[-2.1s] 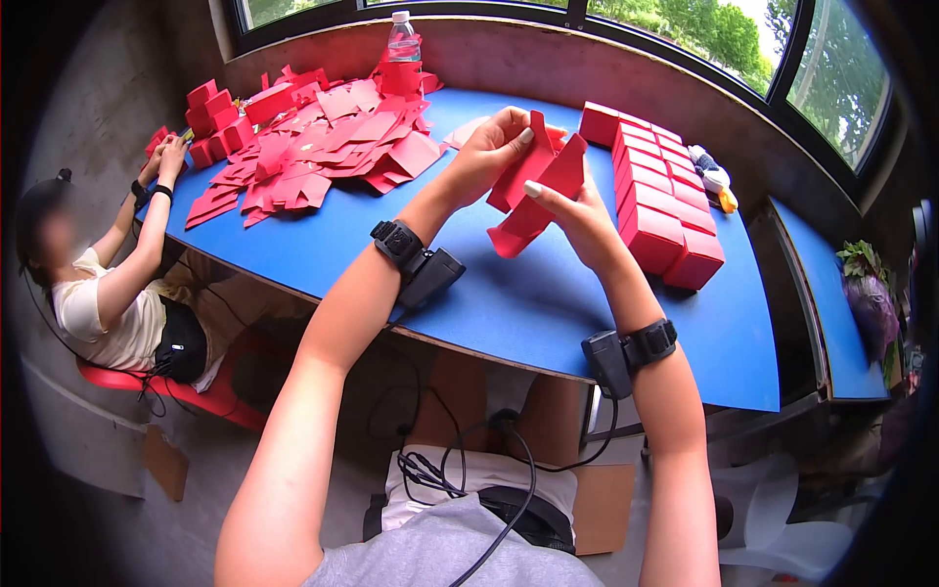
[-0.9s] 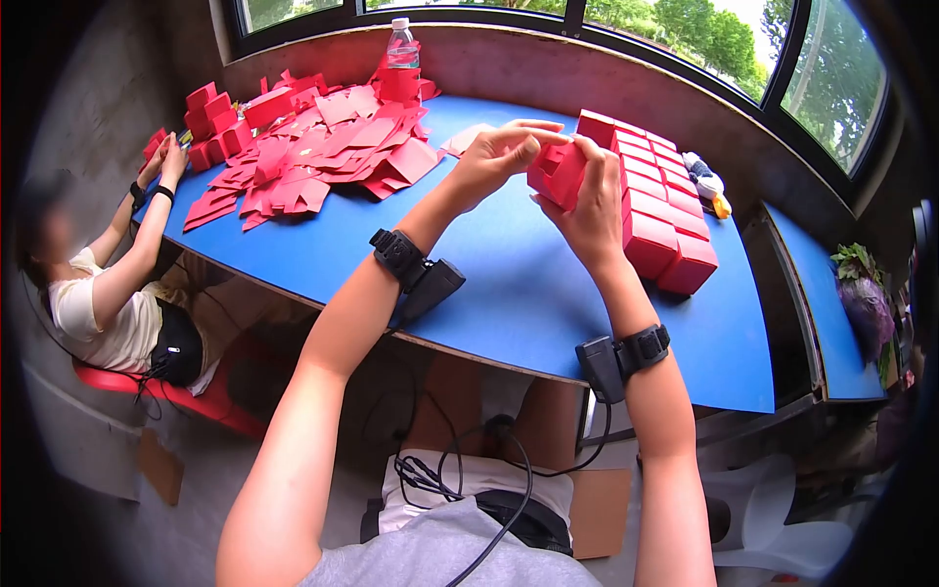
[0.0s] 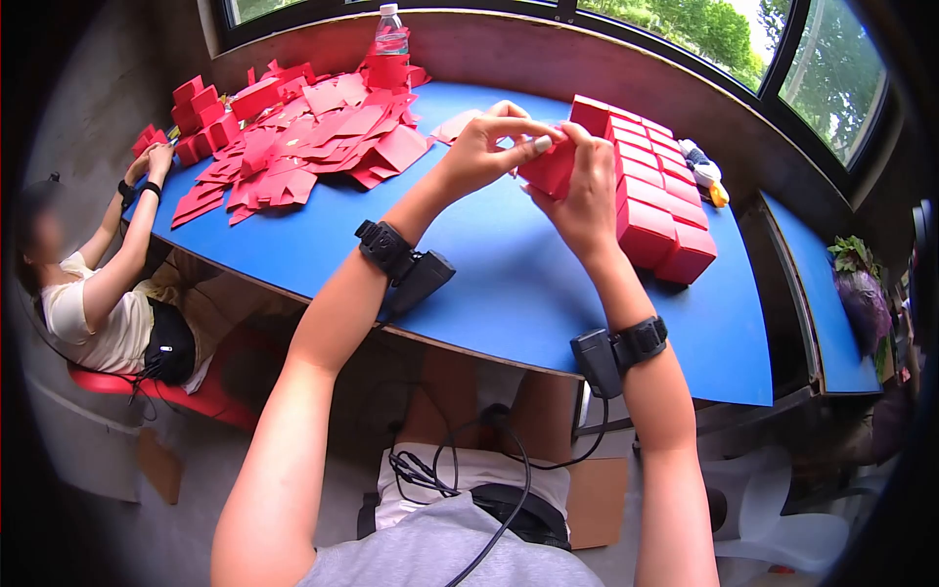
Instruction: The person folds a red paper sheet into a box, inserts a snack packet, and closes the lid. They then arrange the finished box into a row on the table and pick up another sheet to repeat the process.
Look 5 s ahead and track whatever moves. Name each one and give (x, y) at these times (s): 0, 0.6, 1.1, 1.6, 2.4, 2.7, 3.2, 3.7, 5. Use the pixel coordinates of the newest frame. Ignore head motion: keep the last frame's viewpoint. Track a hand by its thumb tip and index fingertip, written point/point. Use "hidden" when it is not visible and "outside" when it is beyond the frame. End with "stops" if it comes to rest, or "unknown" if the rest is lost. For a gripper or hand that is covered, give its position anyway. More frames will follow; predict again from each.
red paper box: (550, 166) (551, 163) (548, 162) (550, 161) (547, 178) (524, 177) (532, 184) (545, 180) (522, 191)
yellow snack packet: hidden hidden hidden hidden hidden hidden hidden (354, 156) (421, 162)
small red and white snack packet: hidden hidden hidden hidden hidden hidden hidden (406, 209) (488, 153)
left hand: (545, 145)/(556, 134) (547, 162)/(540, 127) (543, 156)/(542, 124) (540, 157)/(547, 128) (539, 227)/(556, 151) (533, 207)/(527, 145) (527, 222)/(536, 138) (391, 119)/(369, 92) (474, 164)/(456, 152)
right hand: (530, 184)/(565, 126) (529, 175)/(559, 123) (524, 184)/(561, 122) (515, 182)/(570, 124) (558, 156)/(538, 167) (559, 148)/(555, 156) (518, 195)/(547, 154) (522, 180)/(572, 149) (483, 141)/(484, 125)

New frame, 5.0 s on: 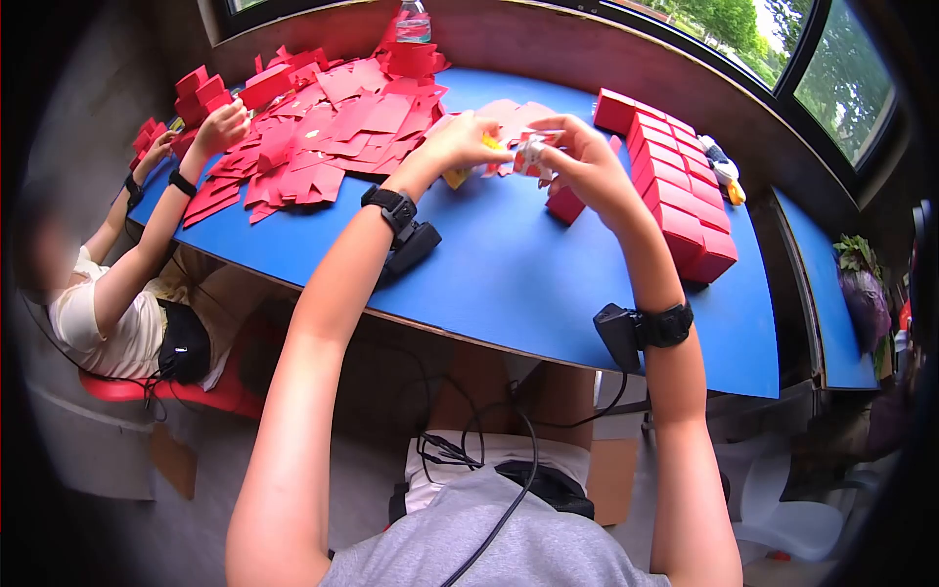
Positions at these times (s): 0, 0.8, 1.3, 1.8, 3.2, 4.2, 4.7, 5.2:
yellow snack packet: (467, 164) (505, 203) stops
small red and white snack packet: (534, 157) (615, 150) hidden hidden hidden hidden hidden hidden
left hand: (511, 162)/(490, 147) (598, 184)/(601, 162) (591, 219)/(598, 164) (559, 229)/(566, 150) (471, 84)/(465, 86) (573, 161)/(571, 151) (563, 176)/(554, 124) (575, 179)/(595, 166)
right hand: (533, 147)/(531, 129) (618, 148)/(622, 131) (588, 203)/(581, 192) (588, 159)/(616, 144) (565, 216)/(574, 197) (561, 200)/(605, 162) (561, 209)/(570, 186) (562, 202)/(598, 170)

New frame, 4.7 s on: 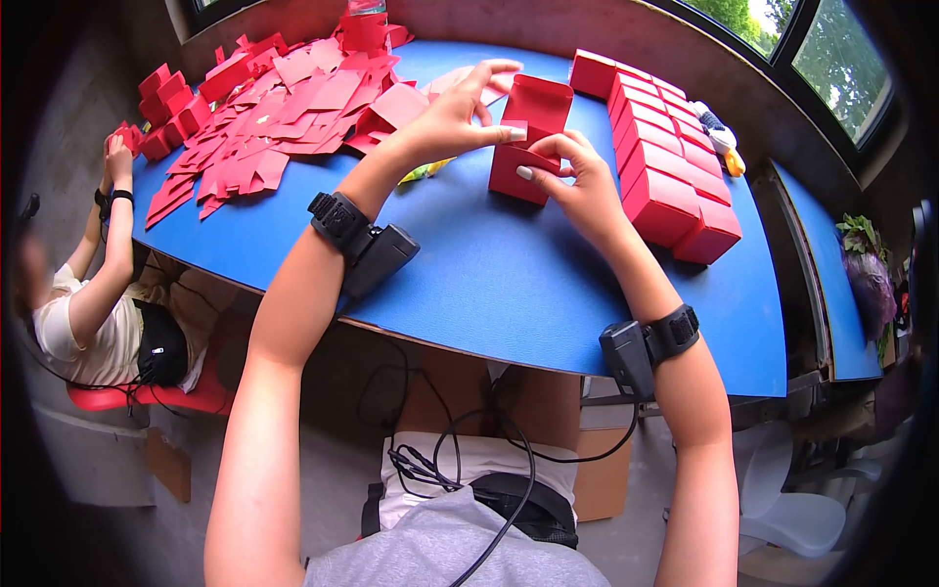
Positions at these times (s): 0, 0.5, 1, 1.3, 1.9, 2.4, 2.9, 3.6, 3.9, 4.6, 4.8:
red paper box: (525, 154) (526, 165) (527, 153) (526, 154) (530, 154) (533, 154) (538, 153) (527, 158) (525, 163) (538, 165) (559, 159)
small pale wrapped candy: hidden hidden hidden (449, 114) (457, 71) (522, 127) hidden hidden hidden hidden hidden
left hand: (523, 138)/(513, 80) (535, 139)/(559, 121) (481, 91)/(483, 74) (470, 137)/(436, 95) (470, 86)/(463, 58) (519, 126)/(543, 107) (548, 172)/(532, 154) (522, 146)/(541, 103) (523, 142)/(544, 129) (545, 153)/(569, 138) (547, 147)/(563, 135)
right hand: (523, 178)/(535, 151) (524, 169)/(568, 131) (524, 165)/(582, 108) (529, 166)/(559, 110) (529, 174)/(565, 124) (526, 174)/(565, 120) (527, 171)/(577, 119) (526, 174)/(553, 128) (528, 174)/(570, 106) (540, 177)/(567, 108) (560, 172)/(588, 110)

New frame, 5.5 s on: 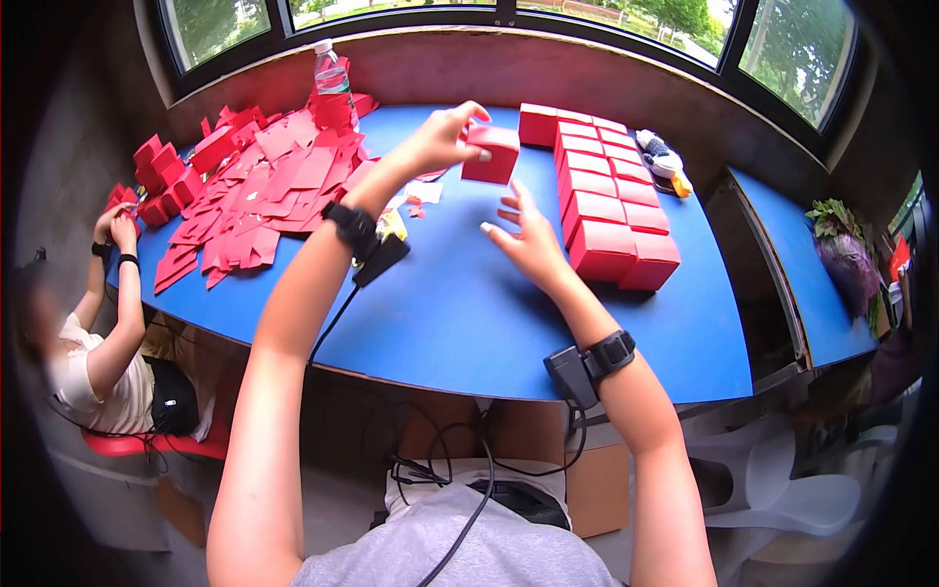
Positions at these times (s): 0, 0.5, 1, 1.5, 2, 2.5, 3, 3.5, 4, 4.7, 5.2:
red paper box: (490, 154) (536, 135) stops
red paper box blank: hidden hidden hidden hidden hidden hidden hidden (173, 267) (173, 267) (173, 238) (168, 166)
folded red paper sheet: (367, 183) (367, 183) (367, 183) (367, 183) (367, 183) (367, 183) (367, 182) (300, 115) (319, 163) stops
left hand: (487, 157)/(486, 123) (531, 134)/(523, 110) (539, 136)/(520, 101) (549, 93)/(536, 94) (553, 112)/(528, 92) (375, 172)/(364, 148) (338, 187)/(343, 176) (288, 142)/(295, 144) (225, 206)/(217, 206) (174, 246)/(176, 251) (155, 182)/(164, 188)
right hand: (483, 228)/(515, 179) (488, 233)/(501, 193) (489, 230)/(502, 187) (493, 230)/(492, 216) (493, 234)/(494, 217) (496, 234)/(500, 230) stops

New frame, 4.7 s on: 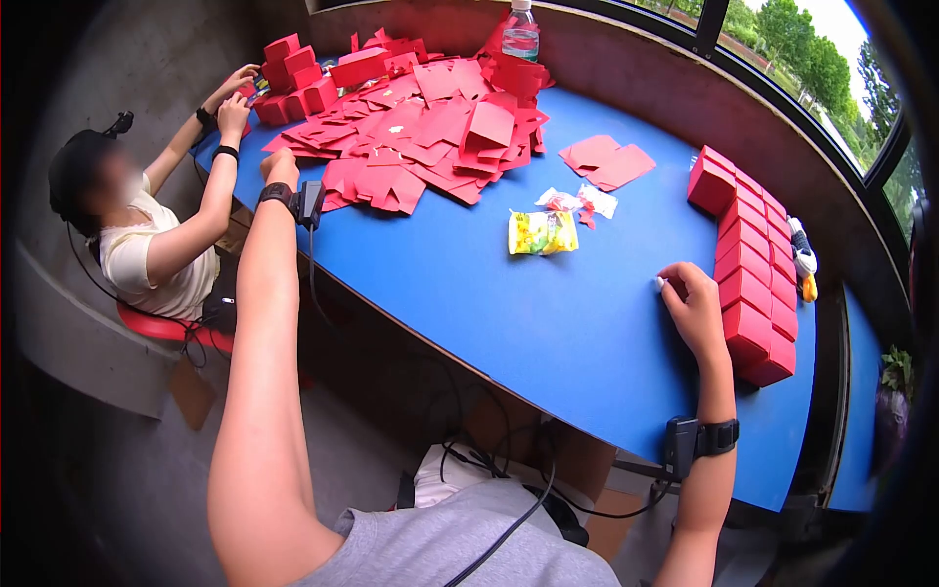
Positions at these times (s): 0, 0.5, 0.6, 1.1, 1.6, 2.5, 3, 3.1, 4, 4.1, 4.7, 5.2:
red paper box blank: (291, 144) (318, 67) (397, 54) (705, 251) (704, 229) (707, 267) (688, 245) (678, 247) (691, 283) (692, 284) (696, 298) (690, 293)
flat red paper sheet: hidden hidden hidden hidden (519, 117) (410, 154) stops
left hand: (287, 151)/(288, 156) (291, 80)/(300, 90) (359, 65)/(369, 73) (649, 190)/(638, 204) (467, 76)/(474, 79) (657, 332)/(682, 199) (670, 257)/(670, 204) (666, 247)/(665, 206) (664, 245)/(668, 224) (668, 251)/(670, 236) (668, 258)/(668, 245) (666, 262)/(671, 245)
right hand: (665, 281)/(667, 276) (666, 284)/(668, 281) (665, 281)/(668, 276) (681, 257)/(683, 244) (694, 255)/(691, 254) (717, 249)/(677, 235) (720, 249)/(669, 241) (663, 261)/(708, 228) (662, 273)/(708, 224) (663, 269)/(700, 230) (668, 265)/(711, 238) (669, 265)/(699, 223)

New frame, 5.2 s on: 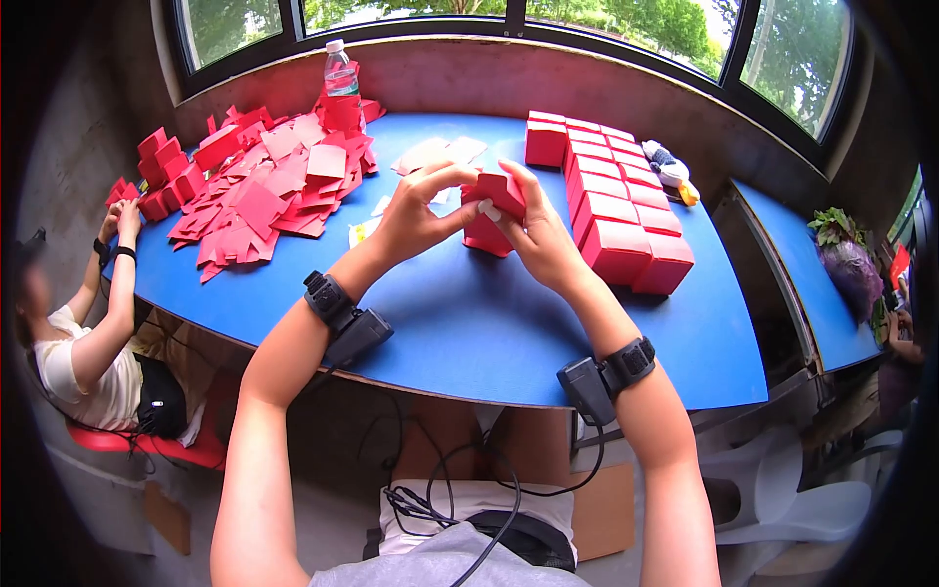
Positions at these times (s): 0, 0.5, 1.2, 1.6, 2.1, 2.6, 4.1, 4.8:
red paper box blank: (493, 210) (485, 212) (487, 227) (492, 213) (494, 212) (495, 213) (520, 211) (508, 234)
left hand: (481, 206)/(480, 188) (473, 184)/(474, 192) (472, 177)/(478, 188) (477, 185)/(470, 187) (479, 196)/(474, 194) (474, 191)/(468, 193) (480, 304)/(508, 167) (514, 275)/(507, 209)
right hand: (491, 210)/(509, 162) (503, 199)/(504, 157) (465, 233)/(492, 183) (456, 252)/(509, 177) (460, 248)/(511, 180) (459, 249)/(515, 181) (569, 169)/(519, 174) (519, 182)/(521, 178)

